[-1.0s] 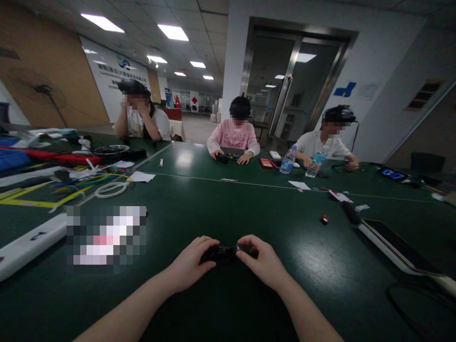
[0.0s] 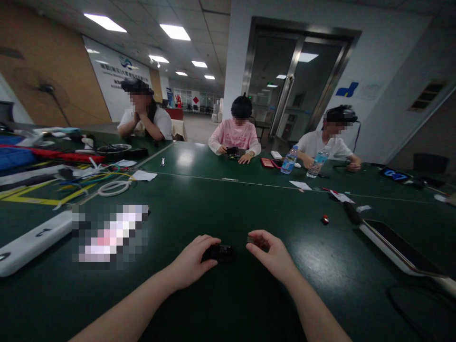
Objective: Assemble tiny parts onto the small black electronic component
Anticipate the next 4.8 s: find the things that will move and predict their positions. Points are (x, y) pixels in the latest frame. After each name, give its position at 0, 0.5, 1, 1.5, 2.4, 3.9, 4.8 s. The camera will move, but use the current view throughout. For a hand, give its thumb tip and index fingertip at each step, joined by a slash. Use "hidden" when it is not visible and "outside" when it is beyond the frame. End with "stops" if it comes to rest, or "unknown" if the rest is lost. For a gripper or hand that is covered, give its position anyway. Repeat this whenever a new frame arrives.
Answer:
tiny dark metal clip: (251, 240) (241, 248) (227, 254) (225, 255) (225, 253) (227, 254) (228, 255)
left hand: (213, 263)/(221, 243) (214, 263)/(222, 244) (215, 263)/(223, 245) (215, 263)/(223, 244) (215, 259)/(223, 240) (215, 256)/(226, 253) (215, 259)/(225, 257)
right hand: (247, 245)/(247, 236) (240, 253)/(239, 246) (227, 262)/(224, 253) (225, 263)/(222, 254) (231, 262)/(224, 247) (231, 260)/(226, 251) (230, 263)/(226, 255)

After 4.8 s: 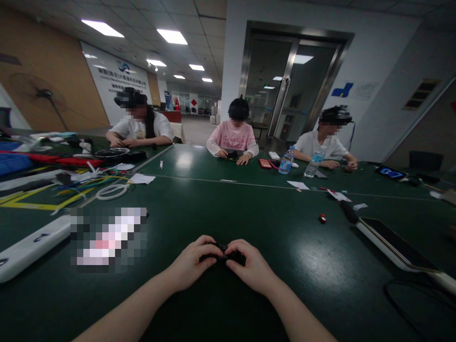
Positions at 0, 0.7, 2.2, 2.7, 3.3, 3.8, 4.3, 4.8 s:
tiny dark metal clip: (226, 256) (226, 255) (236, 245) (251, 237) (253, 236) (240, 245) (224, 256) (222, 257)
left hand: (213, 260)/(223, 258) (212, 259)/(224, 258) (213, 263)/(221, 246) stops
right hand: (228, 264)/(224, 256) (228, 264)/(225, 257) (235, 250)/(232, 241) (249, 241)/(246, 233) (249, 239)/(248, 234) (238, 252)/(236, 242) (224, 264)/(219, 255) (224, 265)/(219, 255)

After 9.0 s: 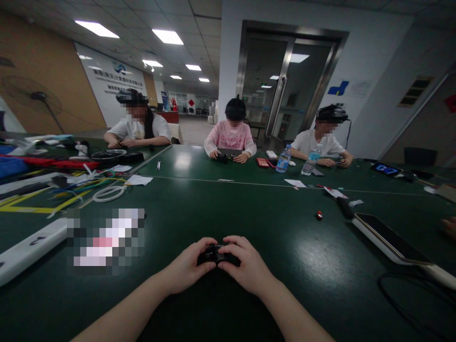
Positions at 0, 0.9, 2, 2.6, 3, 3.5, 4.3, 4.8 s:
tiny dark metal clip: (221, 256) (223, 254) (247, 237) (250, 236) (245, 239) (228, 252) (220, 256) (220, 252)
right hand: (223, 267)/(218, 253) (224, 263)/(219, 252) (246, 243)/(242, 233) (246, 239)/(245, 234) (242, 244)/(240, 236) (229, 259)/(225, 249) (223, 266)/(217, 250) (224, 261)/(219, 250)

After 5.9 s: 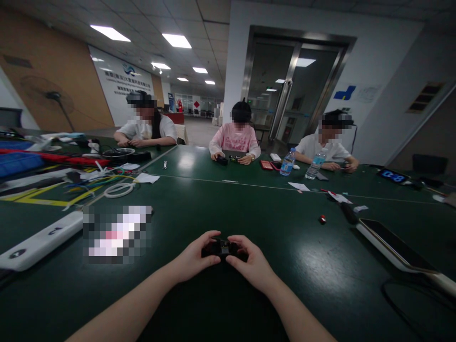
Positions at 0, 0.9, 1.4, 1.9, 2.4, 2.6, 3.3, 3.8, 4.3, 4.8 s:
tiny dark metal clip: (225, 249) (223, 247) (223, 254) (222, 254) (240, 241) (248, 237) (259, 231) (257, 233) (254, 235) (231, 252)
left hand: (219, 258)/(222, 233) (211, 231)/(228, 236) (215, 235)/(224, 241) (213, 232)/(224, 240) (209, 228)/(226, 236) (209, 228)/(227, 235) (209, 227)/(226, 234) (210, 228)/(226, 235) (211, 229)/(227, 236) (216, 232)/(228, 239)
right hand: (228, 258)/(226, 241) (231, 258)/(226, 237) (227, 267)/(220, 250) (226, 262)/(219, 256) (242, 245)/(238, 237) (247, 241)/(245, 233) (260, 235)/(257, 225) (256, 238)/(253, 228) (254, 239)/(251, 229) (232, 258)/(227, 249)

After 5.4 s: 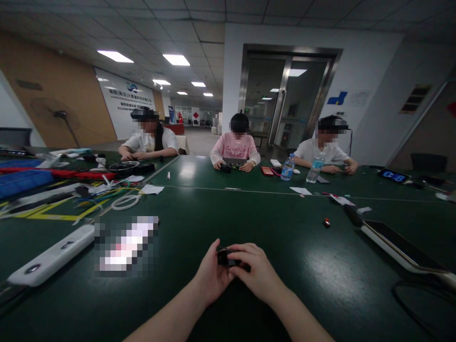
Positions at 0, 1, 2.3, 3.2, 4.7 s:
tiny dark metal clip: (232, 262) (235, 259) (234, 263) (238, 258) (262, 238)
left hand: (223, 241)/(234, 246) (234, 255)/(236, 246) (230, 275)/(235, 250) (229, 272)/(234, 248) (228, 270)/(232, 246)
right hand: (235, 270)/(225, 259) (239, 267)/(233, 254) (236, 271)/(234, 261) (238, 266)/(237, 257) (261, 242)/(261, 232)

